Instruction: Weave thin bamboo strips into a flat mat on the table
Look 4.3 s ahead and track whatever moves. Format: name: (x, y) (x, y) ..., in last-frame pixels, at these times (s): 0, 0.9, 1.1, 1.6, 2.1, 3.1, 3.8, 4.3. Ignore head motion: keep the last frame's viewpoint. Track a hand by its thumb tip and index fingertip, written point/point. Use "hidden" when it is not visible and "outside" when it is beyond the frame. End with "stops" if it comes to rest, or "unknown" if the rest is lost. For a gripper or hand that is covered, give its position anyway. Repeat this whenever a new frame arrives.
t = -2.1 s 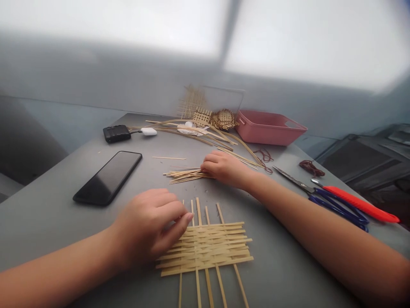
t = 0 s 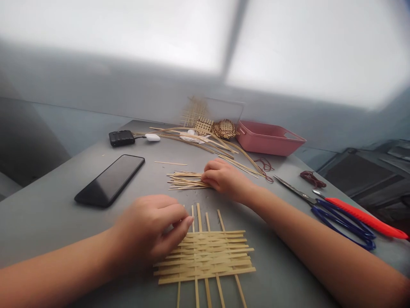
woven bamboo mat: (204, 257) (204, 257) (204, 257) (204, 257) (204, 257) (207, 254) (199, 258) (193, 246)
thin bamboo strip: hidden hidden hidden (215, 197) (217, 206) (230, 195) (233, 192) (224, 185)
left hand: (187, 217)/(180, 230) (186, 218)/(180, 231) (185, 218)/(179, 231) (185, 221)/(179, 237) (186, 221)/(177, 237) (188, 205)/(188, 203) (201, 226)/(192, 212) (195, 210)/(187, 206)
right hand: (205, 178)/(207, 186) (220, 173)/(210, 175) (217, 178)/(218, 185) (215, 209)/(230, 215) (224, 219)/(236, 224) (208, 210)/(220, 215) (209, 201)/(221, 206) (228, 189)/(220, 191)

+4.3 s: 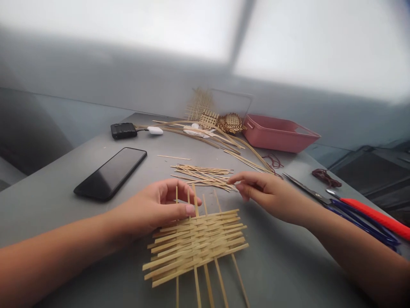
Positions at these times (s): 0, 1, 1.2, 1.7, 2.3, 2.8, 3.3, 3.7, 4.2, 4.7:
woven bamboo mat: (198, 246) (202, 257) (203, 257) (204, 260) (199, 258) (209, 238) (210, 239) (210, 240) (211, 242) (212, 245)
thin bamboo strip: (232, 181) (222, 212) (222, 213) (219, 214) (215, 215) (212, 202) (212, 203) (211, 205) (210, 211) (213, 216)
left hand: (201, 207)/(191, 203) (205, 213)/(200, 199) (204, 214)/(201, 200) (205, 212)/(202, 199) (202, 193)/(197, 194) (203, 212)/(194, 198) (204, 215)/(195, 200) (207, 218)/(193, 205) (198, 230)/(196, 195) (197, 233)/(204, 215)
right hand: (237, 186)/(227, 187) (229, 211)/(220, 189) (229, 212)/(220, 191) (228, 213)/(218, 192) (227, 217)/(215, 192) (229, 205)/(223, 170) (235, 201)/(223, 174) (234, 210)/(224, 189) (234, 219)/(219, 199) (246, 221)/(236, 225)

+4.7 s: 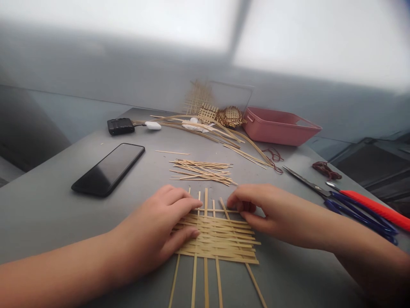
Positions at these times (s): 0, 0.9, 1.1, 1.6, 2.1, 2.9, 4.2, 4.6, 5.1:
bunch of short bamboo strips: (202, 171) (202, 171) (202, 171) (202, 171) (202, 171) (194, 166) (194, 165) (197, 163) (194, 166)
left hand: (196, 227)/(202, 209) (191, 225)/(205, 223) (191, 225)/(206, 222) (195, 225)/(207, 225) (194, 222)/(202, 224) (194, 227)/(200, 228) (183, 214)/(194, 220) (176, 199)/(186, 199) (182, 204)/(183, 210)
right hand: (245, 214)/(234, 219) (227, 245)/(228, 235) (240, 253)/(219, 216) (235, 273)/(223, 211) (227, 273)/(220, 210) (203, 167)/(202, 173) (206, 164)/(204, 168) (210, 159)/(206, 164) (205, 164)/(205, 167)

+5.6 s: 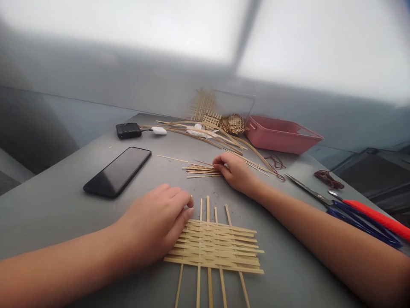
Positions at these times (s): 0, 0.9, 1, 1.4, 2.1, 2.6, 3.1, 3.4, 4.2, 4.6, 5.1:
woven bamboo mat: (213, 246) (213, 246) (213, 246) (213, 246) (213, 246) (213, 246) (213, 246) (213, 246) (204, 265) (199, 261) (194, 244)
thin bamboo strip: hidden hidden hidden (228, 161) hidden hidden (242, 143) (233, 166) (230, 171) (229, 174) (223, 195)
left hand: (188, 209)/(188, 216) (188, 208)/(188, 215) (188, 208)/(188, 215) (187, 212)/(189, 213) (189, 211)/(190, 213) (189, 212)/(191, 211) (190, 212)/(190, 210) (191, 211)/(187, 215) (212, 211)/(198, 200) (210, 222)/(193, 216) (199, 211)/(187, 201)
right hand: (216, 164)/(214, 168) (216, 162)/(213, 166) (217, 162)/(215, 166) (221, 154)/(218, 152) (221, 168)/(218, 172) (213, 167)/(216, 172) (236, 146)/(237, 141) (225, 178)/(222, 178) (196, 193)/(213, 201) (224, 173)/(217, 187) (225, 193)/(235, 201)

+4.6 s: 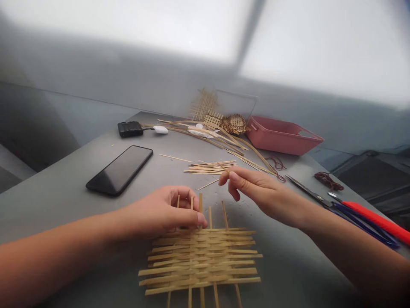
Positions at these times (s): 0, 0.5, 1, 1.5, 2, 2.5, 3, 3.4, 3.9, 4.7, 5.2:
woven bamboo mat: (201, 259) (196, 242) (199, 242) (199, 239) (207, 233) (209, 234) (208, 234) (209, 234) (209, 234) (214, 225) (213, 225)
thin bamboo strip: (231, 175) (225, 195) (221, 198) (219, 200) (218, 195) (217, 199) stops
left hand: (212, 221)/(195, 215) (201, 211)/(190, 200) (203, 207)/(193, 199) (205, 205)/(195, 197) (207, 207)/(195, 187) (210, 210)/(195, 200) (211, 210)/(197, 199) (208, 212)/(194, 199) (211, 210)/(197, 198) (205, 226)/(199, 183) (203, 227)/(201, 187)
right hand: (226, 173)/(218, 187) (226, 193)/(236, 201) (225, 195)/(233, 204) (221, 199)/(229, 207) (225, 197)/(220, 179) (227, 202)/(219, 176) (230, 203)/(234, 202) (233, 204)/(229, 193) (238, 204)/(240, 199) (237, 207)/(229, 200) (233, 204)/(230, 205)

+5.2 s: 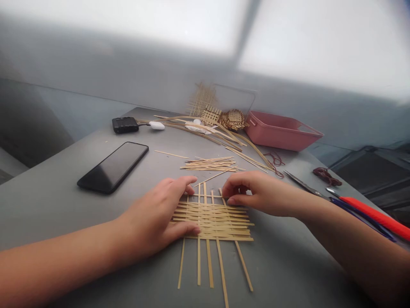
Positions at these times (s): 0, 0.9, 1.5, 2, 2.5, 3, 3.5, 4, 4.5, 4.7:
thin bamboo strip: (211, 196) (208, 203) (207, 204) hidden hidden hidden hidden hidden hidden hidden
left hand: (199, 224)/(197, 183) (195, 224)/(200, 194) (193, 224)/(201, 198) (195, 223)/(199, 213) (195, 222)/(200, 214) (196, 222)/(200, 216) (196, 221)/(202, 217) (199, 224)/(203, 222) (196, 223)/(201, 218) (196, 221)/(200, 223)
right hand: (230, 201)/(226, 202) (218, 221)/(226, 212) (220, 221)/(221, 213) (219, 220)/(230, 230) (222, 238)/(234, 234) (239, 263)/(227, 219) (231, 266)/(222, 220) (216, 180)/(215, 175) (238, 263)/(217, 201) (229, 263)/(217, 200)

